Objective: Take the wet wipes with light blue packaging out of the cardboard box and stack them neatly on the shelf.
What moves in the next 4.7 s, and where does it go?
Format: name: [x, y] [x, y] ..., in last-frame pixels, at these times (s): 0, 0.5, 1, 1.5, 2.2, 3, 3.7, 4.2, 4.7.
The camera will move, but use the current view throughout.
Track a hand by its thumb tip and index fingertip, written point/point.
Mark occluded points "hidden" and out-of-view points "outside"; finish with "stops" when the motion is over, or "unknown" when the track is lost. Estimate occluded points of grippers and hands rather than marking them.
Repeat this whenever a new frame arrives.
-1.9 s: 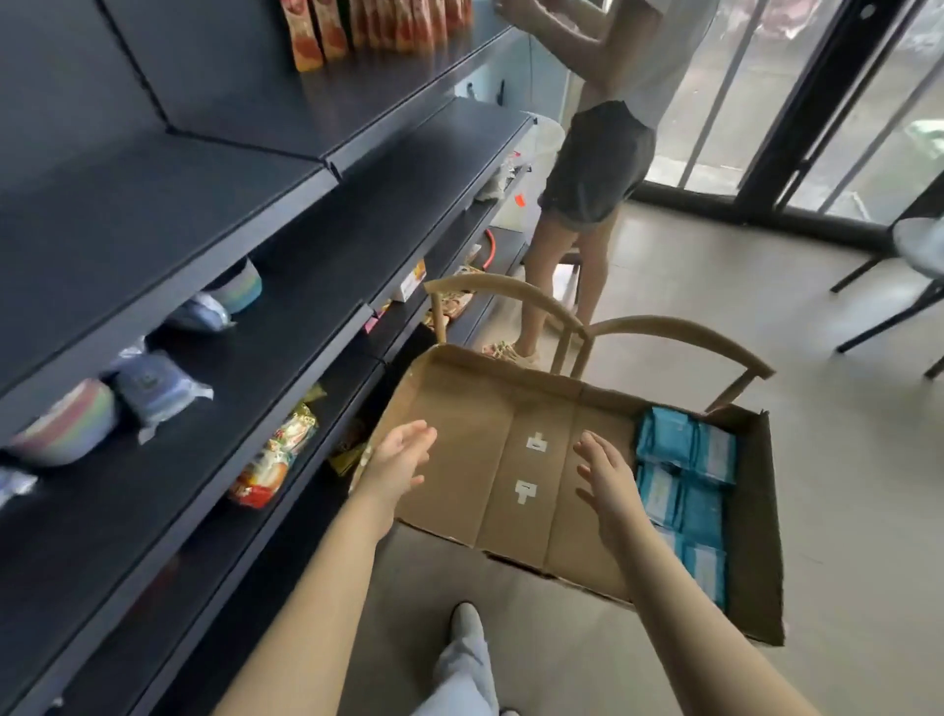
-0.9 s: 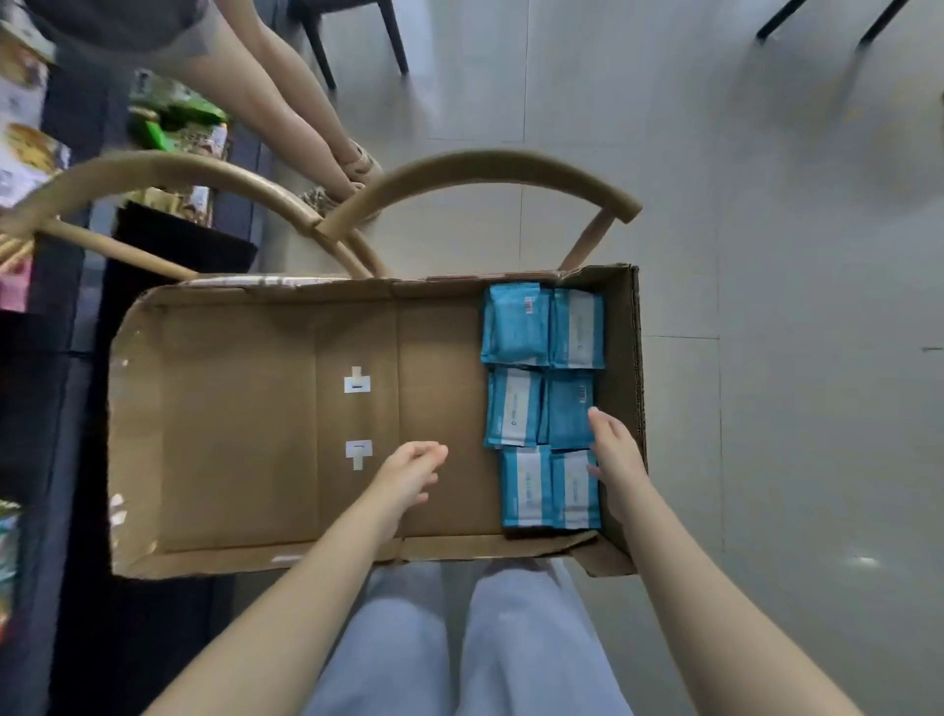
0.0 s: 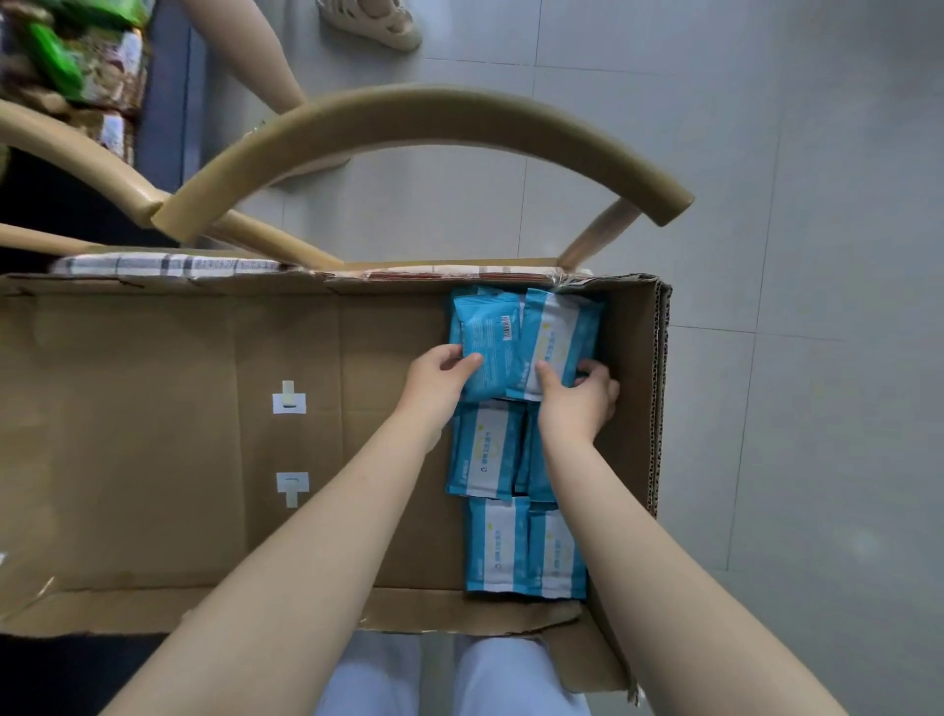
light blue wet wipes pack: [487, 343] [384, 413] outside hidden hidden hidden hidden hidden hidden
light blue wet wipes pack: [558, 344] [524, 388] outside hidden hidden hidden hidden hidden hidden
left hand: [476, 353]/[478, 348] [369, 425]/[373, 421] outside unknown
right hand: [542, 361]/[571, 364] [522, 392]/[532, 399] outside unknown

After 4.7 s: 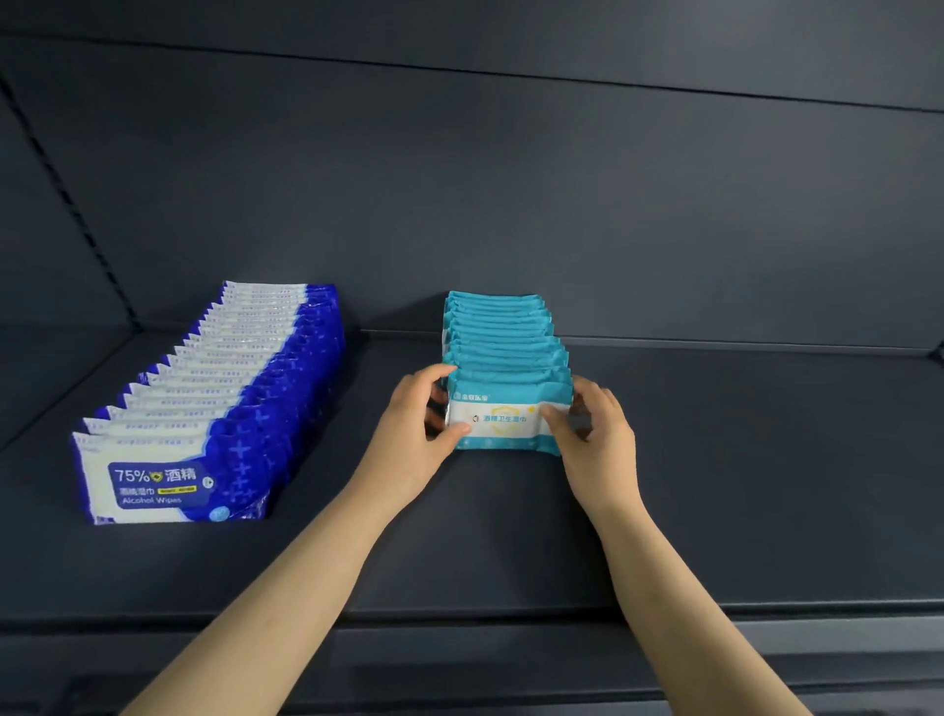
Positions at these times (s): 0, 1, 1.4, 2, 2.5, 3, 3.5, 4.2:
left hand: [465, 425]/[454, 364] [497, 458]/[475, 427] outside outside outside outside outside outside
right hand: [547, 406]/[558, 376] [751, 494]/[749, 465] outside unknown

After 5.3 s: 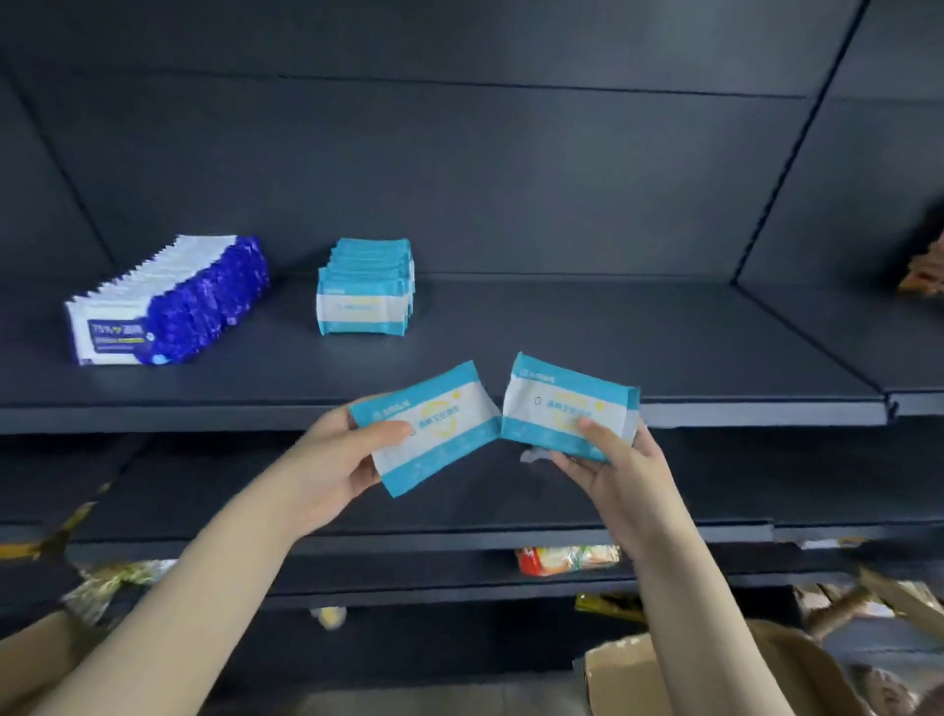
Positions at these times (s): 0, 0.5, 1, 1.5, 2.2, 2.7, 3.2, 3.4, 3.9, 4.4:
light blue wet wipes pack: [428, 425] [347, 347] [352, 301] [360, 289] hidden hidden hidden hidden hidden hidden
light blue wet wipes pack: [569, 409] [463, 335] [383, 328] [360, 321] stops
left hand: [408, 427]/[416, 398] [327, 344]/[310, 328] [309, 289]/[314, 284] [328, 315]/[321, 279] [295, 281]/[279, 245] [529, 390]/[533, 373] outside outside outside outside
right hand: [581, 416]/[583, 399] [471, 334]/[478, 322] [390, 324]/[398, 317] [369, 320]/[393, 297] [413, 288]/[424, 283] [753, 501]/[764, 475] outside outside outside outside

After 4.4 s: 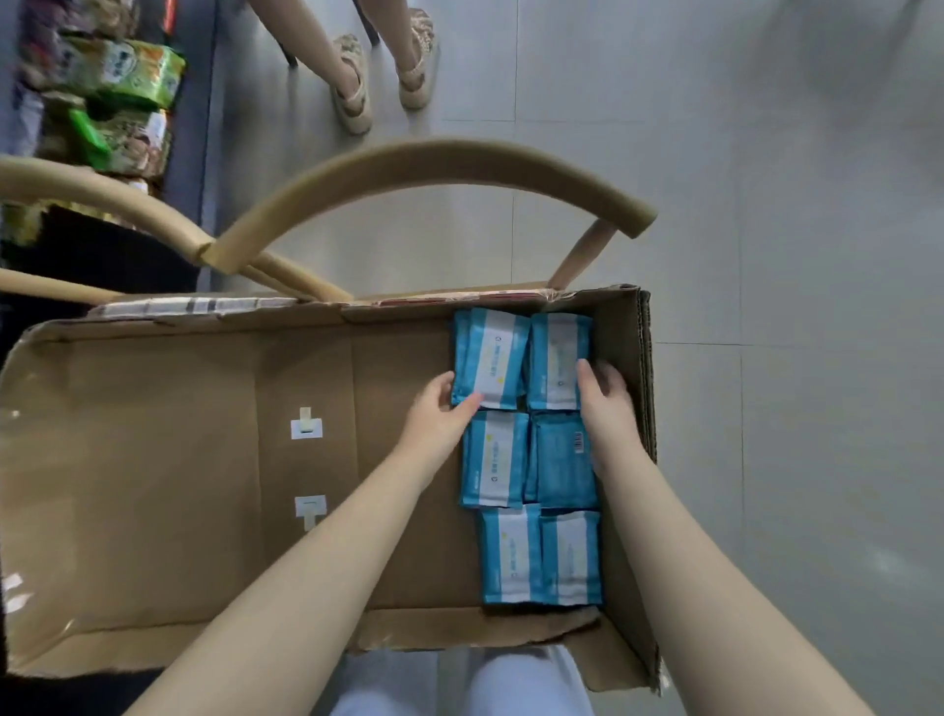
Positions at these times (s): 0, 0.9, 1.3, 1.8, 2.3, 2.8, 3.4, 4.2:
light blue wet wipes pack: [494, 359] [472, 383] [217, 572] hidden hidden hidden hidden hidden
light blue wet wipes pack: [559, 360] [541, 378] [366, 496] hidden hidden hidden hidden hidden
left hand: [477, 387]/[452, 368] [453, 397]/[446, 388] [200, 622]/[200, 598] unknown
right hand: [579, 359]/[598, 356] [553, 383]/[570, 376] [379, 518]/[399, 489] unknown

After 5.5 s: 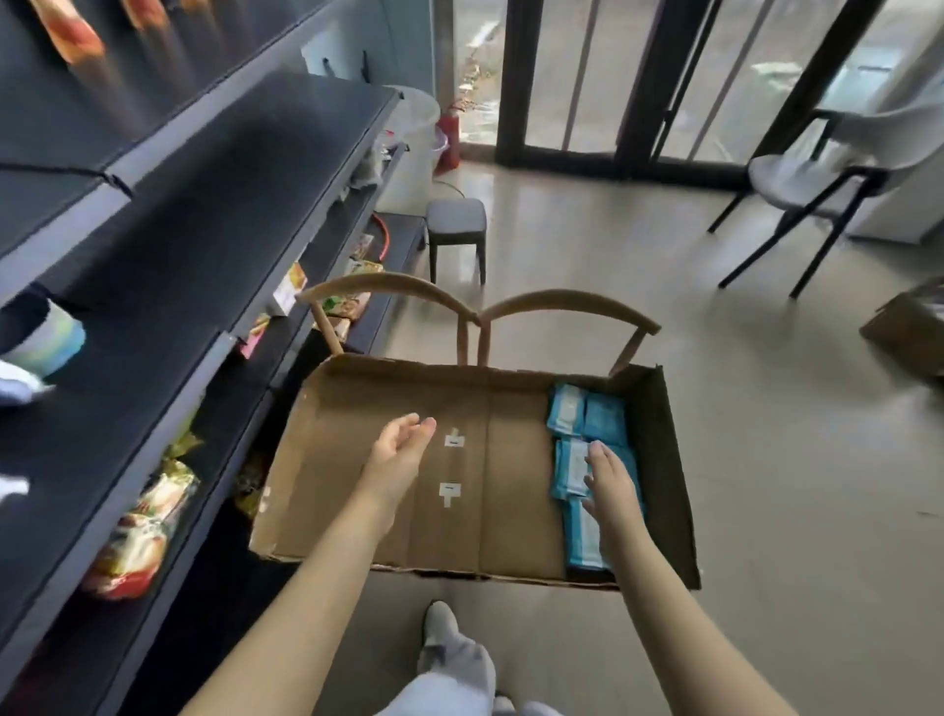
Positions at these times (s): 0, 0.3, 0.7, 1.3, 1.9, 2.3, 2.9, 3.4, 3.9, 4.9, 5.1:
light blue wet wipes pack: [566, 409] [566, 409] [566, 409] [573, 407] [539, 415] [444, 424] outside outside hidden hidden hidden
light blue wet wipes pack: [605, 418] [605, 418] [605, 418] [606, 412] [603, 401] [517, 380] outside outside outside outside outside
left hand: [431, 416]/[421, 412] [493, 453]/[487, 457] [534, 433]/[525, 442] [564, 409]/[555, 411] [528, 416]/[528, 418] [425, 435]/[427, 432] outside unknown
right hand: [592, 443]/[591, 439] [624, 473]/[624, 482] [639, 430]/[638, 439] [603, 412]/[618, 416] [600, 397]/[599, 398] [528, 351]/[499, 371] outside outside outside outside outside

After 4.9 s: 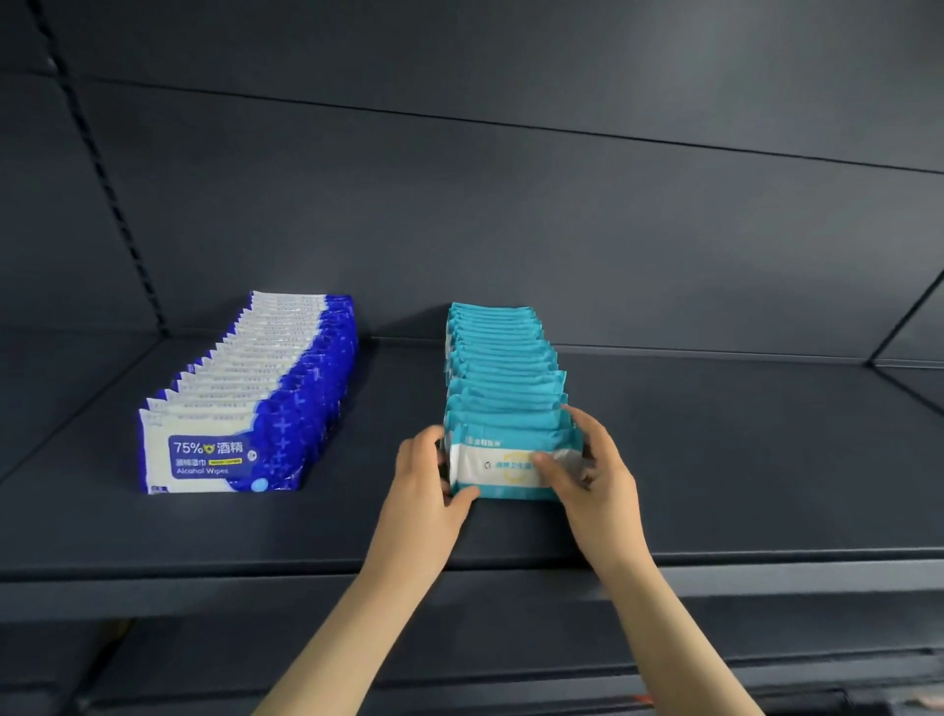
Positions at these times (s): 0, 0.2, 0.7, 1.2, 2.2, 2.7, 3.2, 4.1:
left hand: [476, 482]/[448, 426] [476, 480]/[452, 439] [496, 484]/[474, 440] outside outside outside outside outside
right hand: [537, 454]/[560, 408] [535, 453]/[568, 409] [695, 493]/[691, 465] unknown

